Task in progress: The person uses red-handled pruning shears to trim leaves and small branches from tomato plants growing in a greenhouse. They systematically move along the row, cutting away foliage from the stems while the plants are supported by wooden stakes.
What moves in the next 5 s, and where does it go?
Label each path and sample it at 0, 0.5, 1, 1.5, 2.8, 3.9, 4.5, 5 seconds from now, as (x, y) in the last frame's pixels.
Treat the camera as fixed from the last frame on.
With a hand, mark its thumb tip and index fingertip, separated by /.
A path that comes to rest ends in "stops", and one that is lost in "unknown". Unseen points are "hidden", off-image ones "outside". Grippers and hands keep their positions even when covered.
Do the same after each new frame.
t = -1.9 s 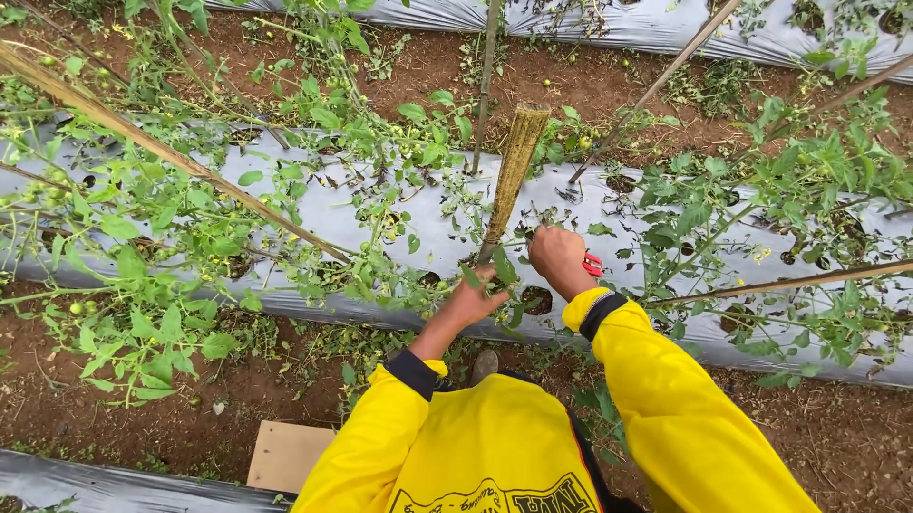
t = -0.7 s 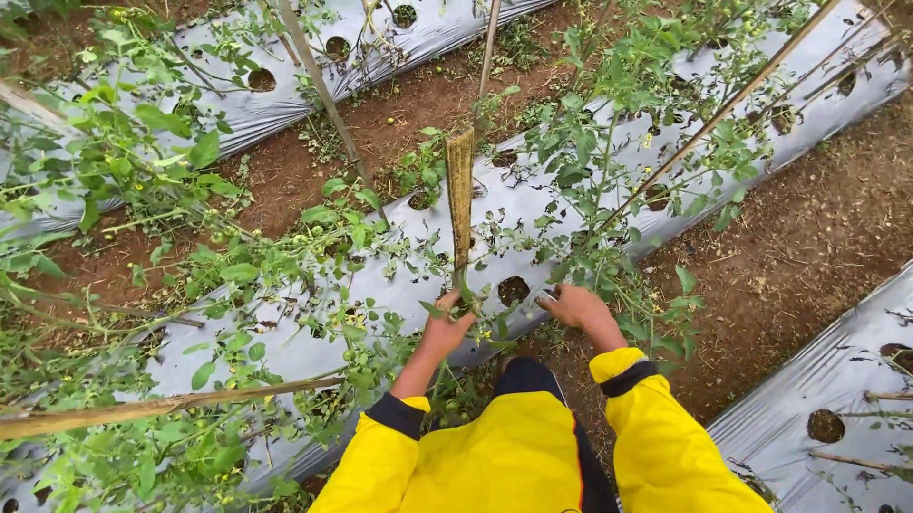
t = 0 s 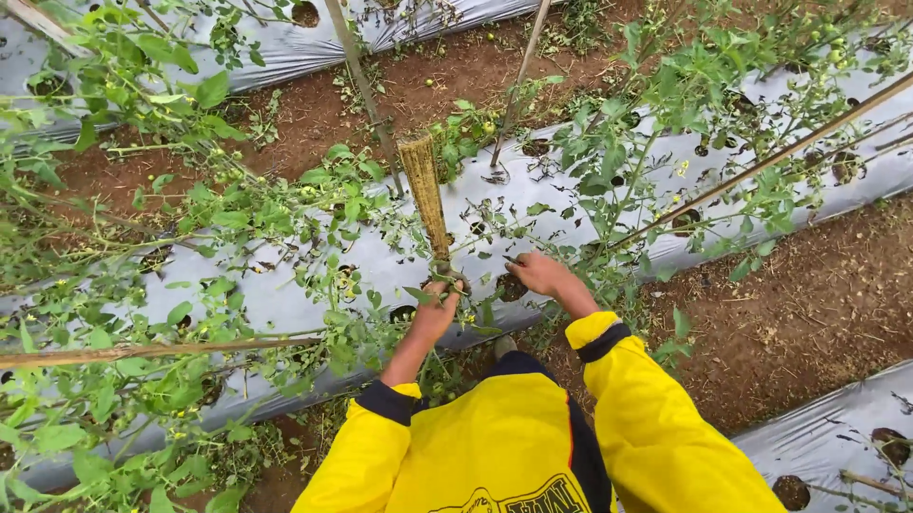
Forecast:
red-handled pruning shears: (515, 264) (498, 243) (499, 242) (525, 266) (496, 286) (466, 279) (486, 283) (458, 284)
left hand: (453, 288)/(451, 285) (463, 285)/(458, 279) (462, 295)/(455, 286) (466, 295)/(455, 285) (445, 311)/(421, 306) (432, 298)/(419, 293) (437, 314)/(406, 307) (432, 302)/(415, 292)
right hand: (508, 262)/(515, 267) (483, 227)/(489, 243) (488, 232)/(492, 250) (500, 249)/(505, 262) (476, 272)/(481, 281) (454, 268)/(458, 284) (468, 274)/(475, 286) (450, 281)/(465, 293)

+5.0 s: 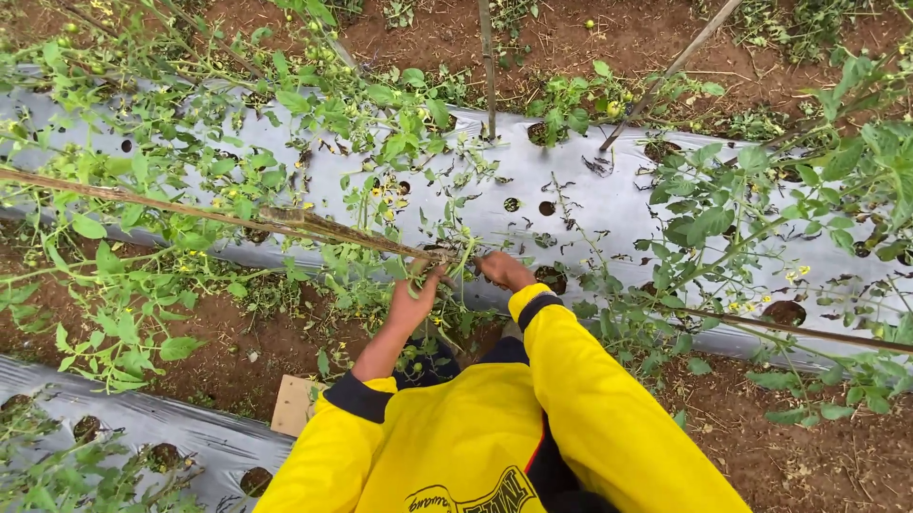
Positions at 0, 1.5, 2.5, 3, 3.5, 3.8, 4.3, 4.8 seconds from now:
red-handled pruning shears: (482, 265) (483, 262) (486, 258) (519, 250) (493, 252) (478, 249) (482, 244) (479, 239)
left hand: (439, 274)/(432, 255) (438, 274)/(435, 264) (437, 268)/(431, 252) (443, 275)/(442, 263) (459, 289)/(455, 273) (453, 293)/(449, 271) (454, 294)/(456, 279) (461, 291)/(461, 275)
right hand: (476, 259)/(485, 277) (483, 258)/(484, 272) (480, 258)/(482, 271) (501, 262)/(509, 270) (486, 261)/(479, 243) (475, 258)/(468, 242) (469, 256)/(467, 245) (464, 253)/(469, 236)

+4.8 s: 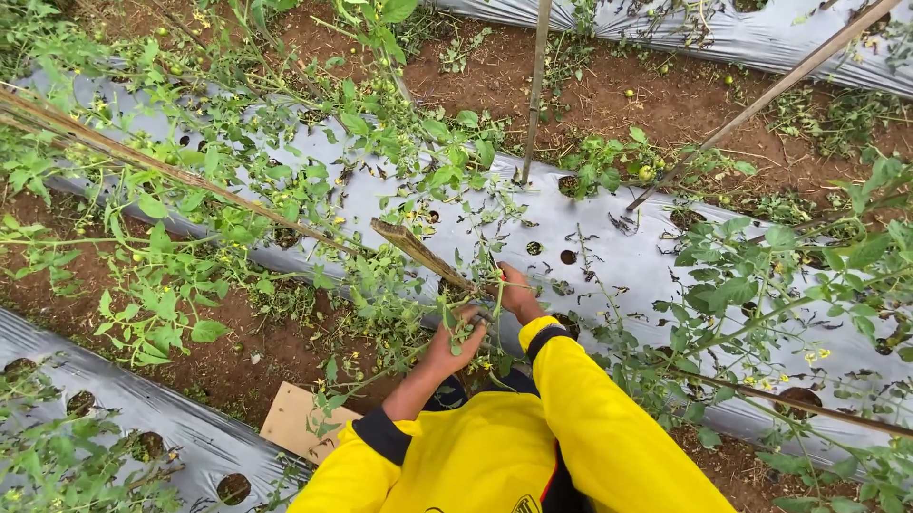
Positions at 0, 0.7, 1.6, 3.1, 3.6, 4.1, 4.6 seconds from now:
red-handled pruning shears: (501, 272) (498, 266) (509, 286) (560, 305) (558, 295) (552, 322) (552, 315)
left hand: (479, 318)/(481, 303) (483, 316)/(483, 301) (476, 305)/(483, 300) (486, 338)/(486, 312) (502, 354)/(517, 318) (521, 312)/(513, 304) (512, 320)/(506, 304)
right hand: (485, 283)/(491, 268) (482, 282)/(497, 269) (497, 288)/(503, 285) (556, 293)/(557, 291) (540, 296)/(541, 294) (532, 320)/(534, 319) (531, 318)/(538, 325)

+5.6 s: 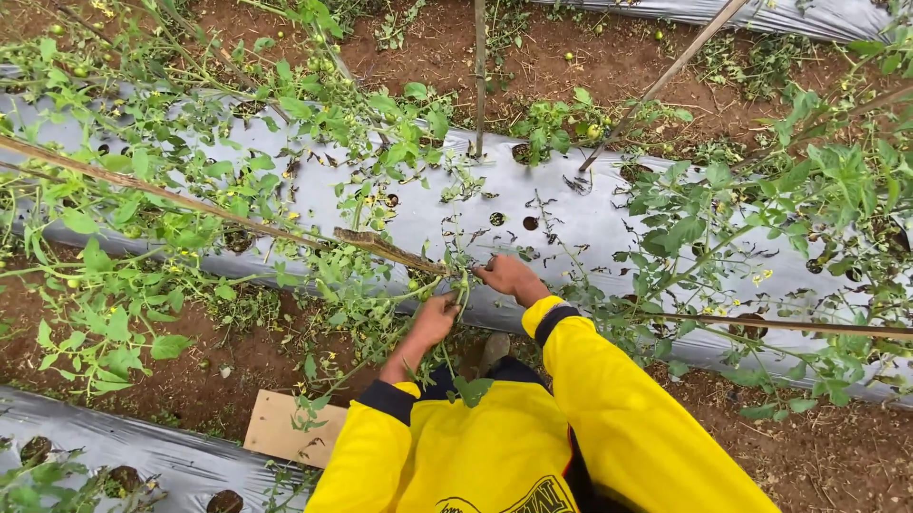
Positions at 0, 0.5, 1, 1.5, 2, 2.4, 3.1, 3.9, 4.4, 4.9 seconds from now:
red-handled pruning shears: (489, 268) (486, 264) (487, 251) (506, 264) (498, 263) (507, 256) (496, 257) (498, 262) (543, 242) (565, 321)
left hand: (456, 309)/(457, 293) (458, 305)/(457, 291) (474, 304)/(472, 290) (484, 293)/(480, 281) (486, 294)/(480, 282) (484, 291)/(478, 278) (487, 286)/(482, 275) (488, 294)/(485, 281) (471, 272)/(470, 269) (468, 273)/(464, 268)
right hand: (473, 270)/(485, 286) (476, 259)/(477, 270) (486, 251)/(479, 252) (500, 269)/(506, 263) (501, 269)/(500, 265) (503, 263)/(511, 261) (486, 259)/(500, 265) (489, 252)/(499, 276) (541, 234)/(536, 244) (546, 283)/(544, 293)

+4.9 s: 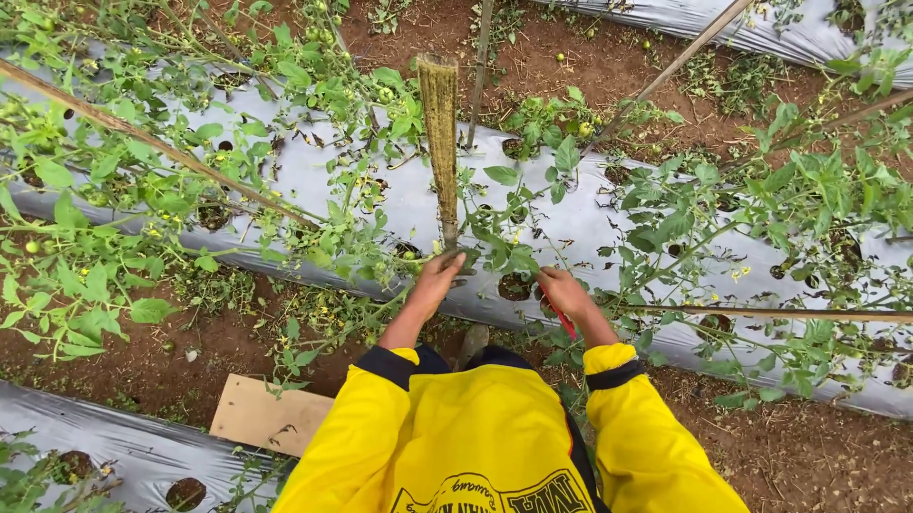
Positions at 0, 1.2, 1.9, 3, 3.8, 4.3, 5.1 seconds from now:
red-handled pruning shears: (553, 306) (518, 282) (531, 284) (539, 331) (485, 364) (461, 365) (496, 369)
left hand: (462, 254)/(457, 250) (474, 275)/(472, 267) (431, 310)/(433, 302) (367, 320)/(370, 309) (361, 290)/(359, 296) (347, 318)/(356, 304) (310, 394)/(307, 386)
right hand: (537, 268)/(534, 278) (502, 265)/(506, 289) (519, 284)/(523, 294) (525, 321)/(530, 320) (467, 356)/(478, 353) (449, 357)/(460, 353) (483, 361)/(492, 355)

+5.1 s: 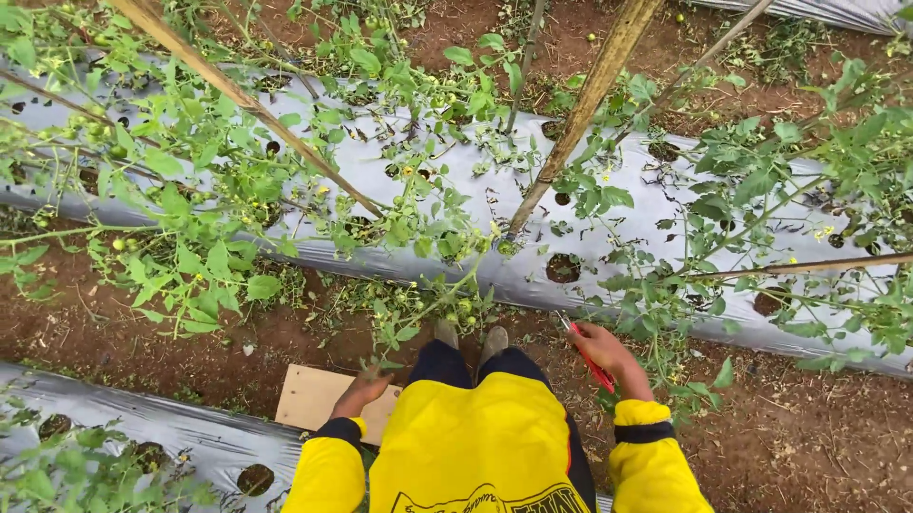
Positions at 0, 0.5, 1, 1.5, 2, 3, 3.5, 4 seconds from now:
red-handled pruning shears: (581, 339) (543, 323) (487, 334) (434, 322) (353, 283) (367, 237) (382, 240) (374, 235)
left hand: (392, 373)/(385, 367) (363, 301)/(362, 291) (331, 231)/(325, 199) (319, 193)/(323, 196) (280, 206)/(280, 219) (271, 260)/(273, 265) (261, 256)/(266, 256) (265, 256)/(269, 260)
right hand: (569, 331)/(573, 327) (528, 327)/(533, 324) (472, 335)/(480, 334) (418, 317)/(435, 309) (339, 281)/(351, 285) (370, 244)/(372, 240) (383, 238)/(385, 242) (362, 227)/(378, 236)

